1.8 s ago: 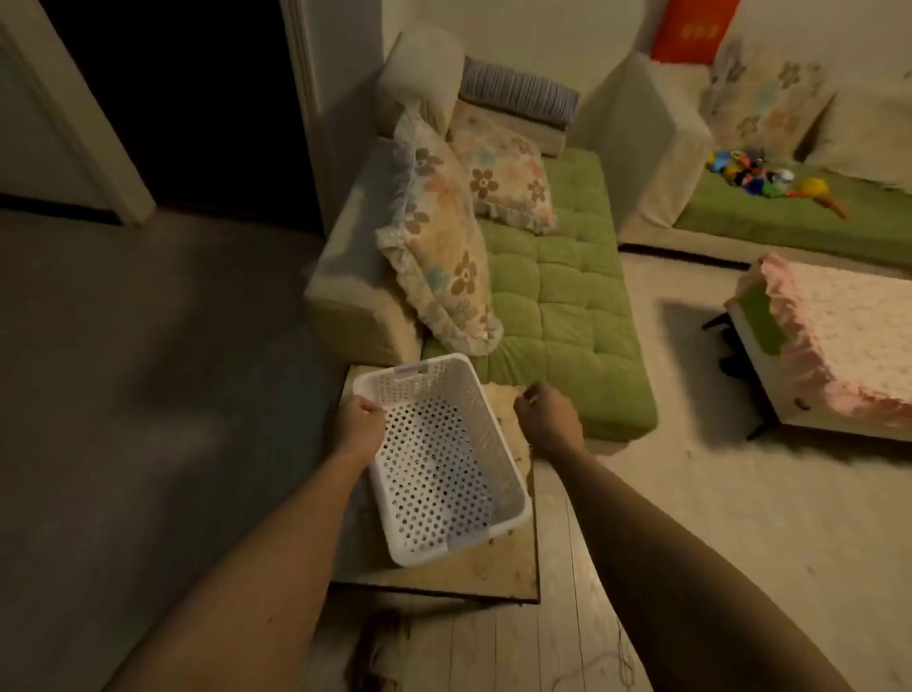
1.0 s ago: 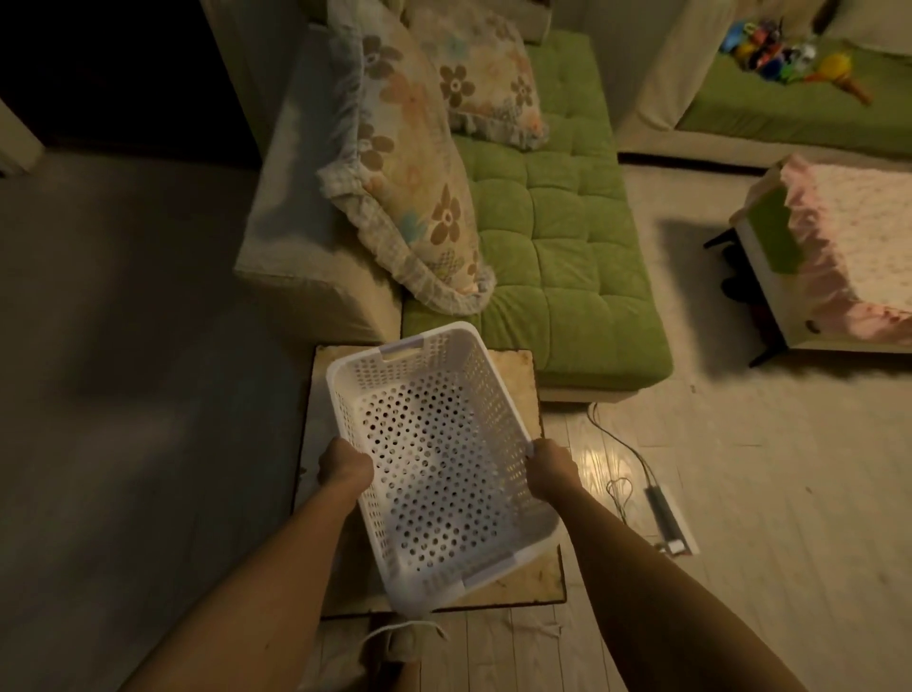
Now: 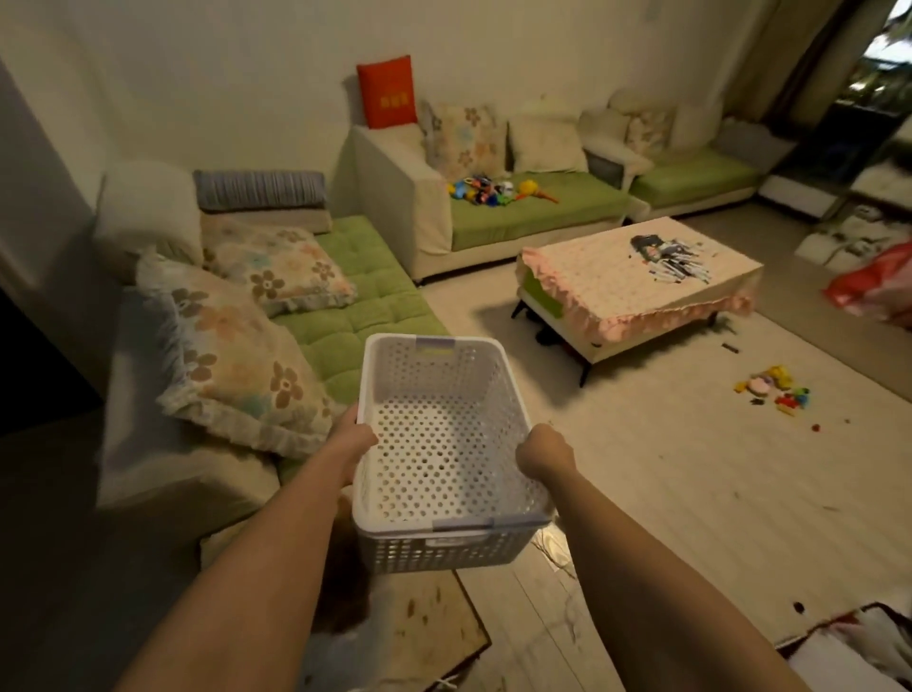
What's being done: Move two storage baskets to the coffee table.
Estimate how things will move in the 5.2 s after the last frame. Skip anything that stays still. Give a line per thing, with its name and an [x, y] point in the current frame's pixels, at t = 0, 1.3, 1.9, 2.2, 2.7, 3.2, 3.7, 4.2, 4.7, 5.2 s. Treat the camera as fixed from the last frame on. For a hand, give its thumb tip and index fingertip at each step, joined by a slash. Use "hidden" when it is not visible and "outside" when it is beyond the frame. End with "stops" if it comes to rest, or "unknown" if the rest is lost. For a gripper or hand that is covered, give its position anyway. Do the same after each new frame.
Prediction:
white basket with grey handles: [447, 445] [809, 382] [790, 285] [779, 264] [785, 223] [726, 204] [683, 197] [651, 226] [616, 250] [610, 263]
white perforated basket: [447, 551] [787, 464] [774, 351] [766, 324] [779, 277] [725, 249] [692, 240] [670, 262] hidden hidden
left hand: [369, 443]/[376, 400] [744, 357]/[738, 326] [733, 272]/[731, 247] [728, 253]/[724, 235] [745, 217]/[738, 205] [696, 201]/[688, 189] [664, 197]/[655, 188] [634, 225]/[624, 222] [599, 252]/[592, 249] [595, 268]/[589, 264]
right hand: [525, 443]/[527, 447] outside/[910, 396] [868, 294]/[866, 293] [847, 267]/[843, 268] [838, 223]/[836, 221] [764, 201]/[764, 200] [712, 194]/[710, 197] [673, 222]/[672, 223] [641, 251]/[639, 250] [638, 262]/[635, 264]

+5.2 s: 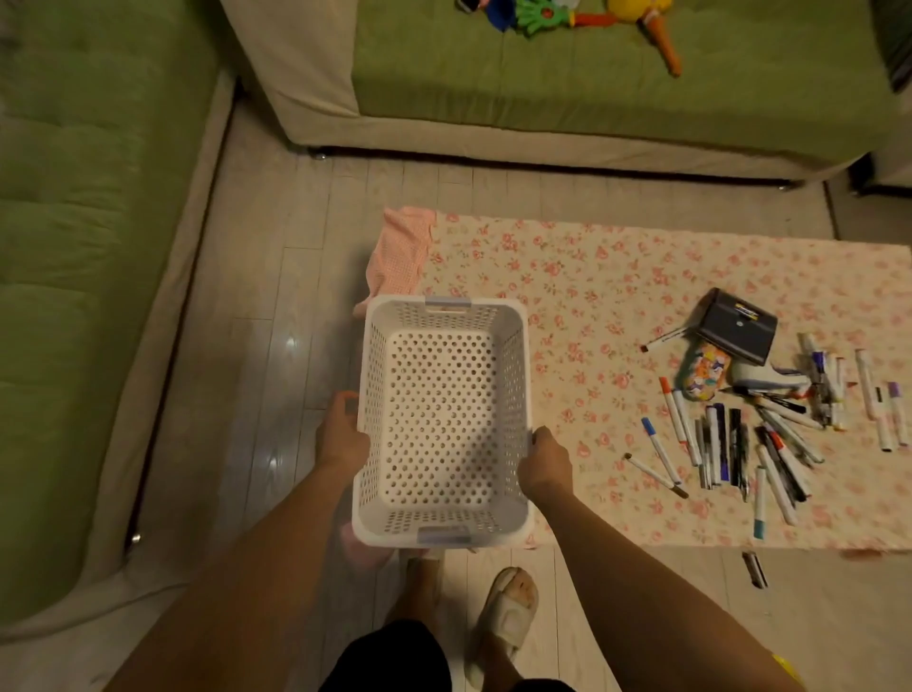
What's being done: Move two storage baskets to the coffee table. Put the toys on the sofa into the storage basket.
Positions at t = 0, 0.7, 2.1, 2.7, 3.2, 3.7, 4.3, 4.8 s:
white basket with grey handles: [443, 421] [455, 424] [668, 418] [650, 419] [647, 418] [644, 412] [649, 410] [626, 399]
white marker with blue cap: [661, 451] [661, 451] hidden hidden hidden hidden [708, 427] [714, 430]
white marker with dark cap: [656, 475] [656, 475] hidden hidden hidden hidden [708, 453] [735, 444]
left hand: [372, 422]/[365, 403] [351, 401]/[347, 382] [591, 401]/[551, 382] [576, 425]/[535, 397] [550, 409]/[527, 378] [551, 407]/[524, 374] [553, 407]/[543, 406] [414, 399]/[409, 387]
right hand: [531, 457]/[528, 450] [572, 429]/[575, 424] [735, 429]/[737, 420] [704, 457]/[698, 462] [668, 464]/[659, 457] [655, 464]/[651, 467] [722, 406]/[721, 412] [591, 404]/[585, 413]

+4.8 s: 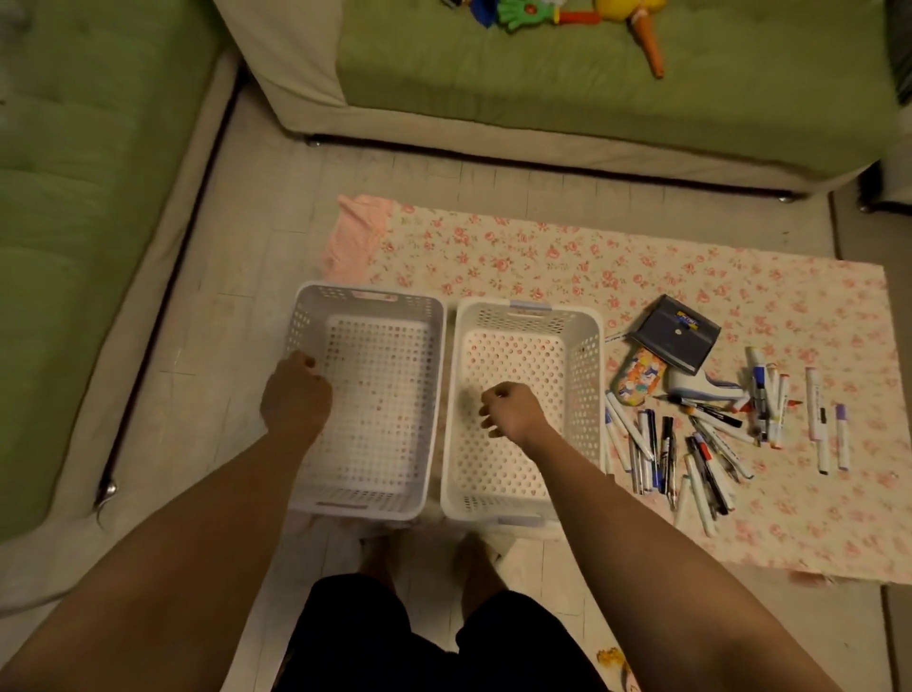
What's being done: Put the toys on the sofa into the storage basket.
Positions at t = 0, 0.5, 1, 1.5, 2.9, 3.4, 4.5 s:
white perforated basket: [366, 399] [365, 400] [346, 369] [309, 320] outside outside outside
left hand: [311, 375]/[312, 364] [286, 403]/[296, 400] [245, 364]/[242, 343] [141, 325]/[147, 285] outside outside outside
right hand: [488, 395]/[484, 403] [428, 421]/[429, 408] [411, 394]/[421, 378] [393, 344]/[408, 319] outside outside outside

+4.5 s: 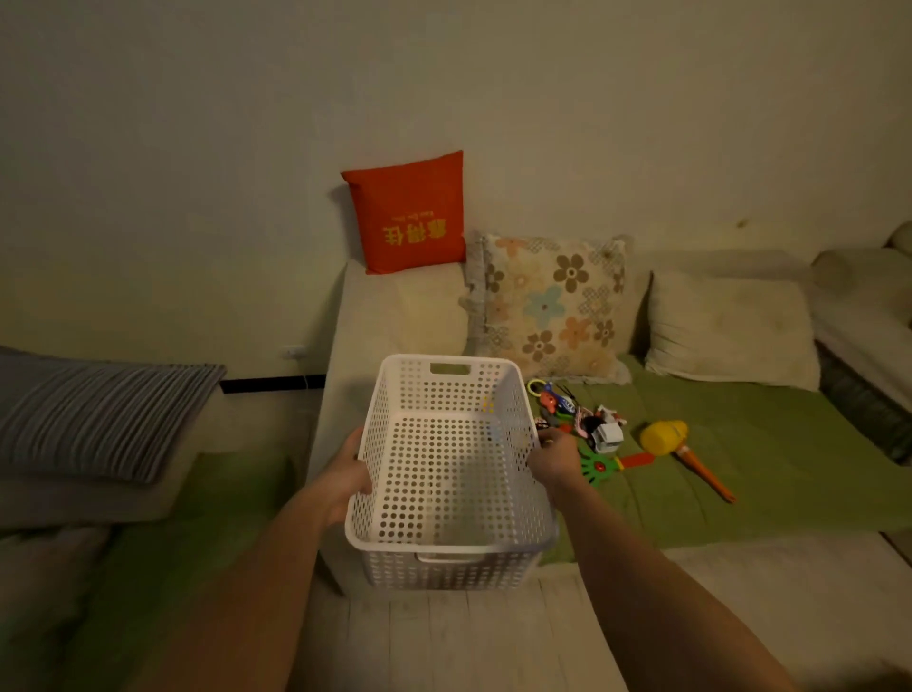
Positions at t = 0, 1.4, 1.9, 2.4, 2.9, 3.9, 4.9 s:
white perforated basket: [449, 471] [478, 425] [465, 441] [465, 445] [465, 434] stops
light blue animal toy: [507, 419] [507, 419] [511, 415] [516, 394] [520, 371] [467, 422] [467, 422]
left hand: [366, 489]/[388, 428] [438, 422]/[444, 424] [422, 438]/[424, 436] [420, 443]/[420, 440] [425, 433]/[430, 427] [422, 435]/[421, 432] [422, 433]/[421, 430]
right hand: [535, 457]/[527, 443] [521, 425]/[528, 422] [508, 420]/[502, 410] [508, 425]/[503, 416] [525, 386]/[534, 371] [455, 442]/[452, 434] [486, 393]/[484, 395]

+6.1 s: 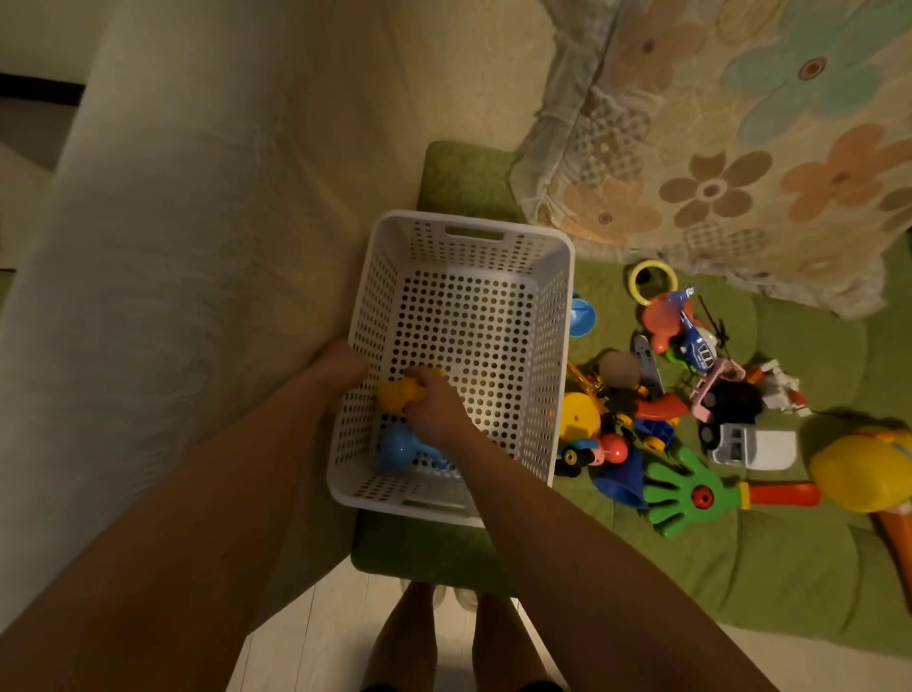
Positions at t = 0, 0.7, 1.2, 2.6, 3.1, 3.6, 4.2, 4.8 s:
white perforated basket: [456, 364] [449, 366] [451, 366] [451, 368] [453, 368] [453, 368] [468, 364] [477, 369]
flat yellow toy piece: [399, 392] [423, 392] stops
small black toy car: [574, 458] [574, 458] [570, 463] [510, 429] stops
black, gold and red toy: [623, 402] [623, 402] [623, 402] [623, 402] [623, 402] [608, 399] [606, 215] [460, 364]
left hand: [359, 368]/[371, 359] [358, 367]/[359, 363] [362, 369]/[355, 365] [360, 370]/[358, 364] [365, 374]/[356, 366] [362, 373]/[366, 367] [384, 358]/[383, 350] [383, 357]/[396, 355]
right hand: [411, 397]/[409, 371] [570, 421]/[570, 403] [569, 451]/[572, 429] [480, 396]/[459, 364] [592, 352]/[602, 319] [614, 408]/[602, 370] [570, 236]/[617, 191] [453, 390]/[463, 348]

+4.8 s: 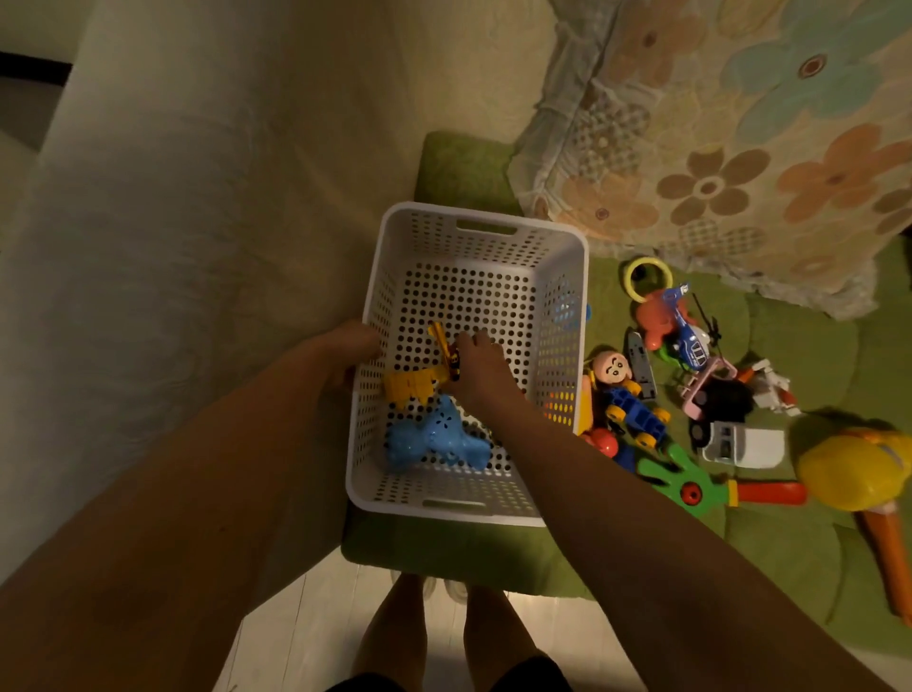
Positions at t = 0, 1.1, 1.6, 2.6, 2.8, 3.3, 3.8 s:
black, gold and red toy: [453, 357] [481, 362] stops
small blue toy cup: [573, 311] hidden [612, 274] [540, 357] stops
right hand: [445, 382]/[456, 341] [552, 337]/[563, 307] [601, 283]/[612, 268] [507, 319]/[505, 293] [598, 267]/[594, 249] [556, 416]/[562, 381] [543, 418]/[554, 382]

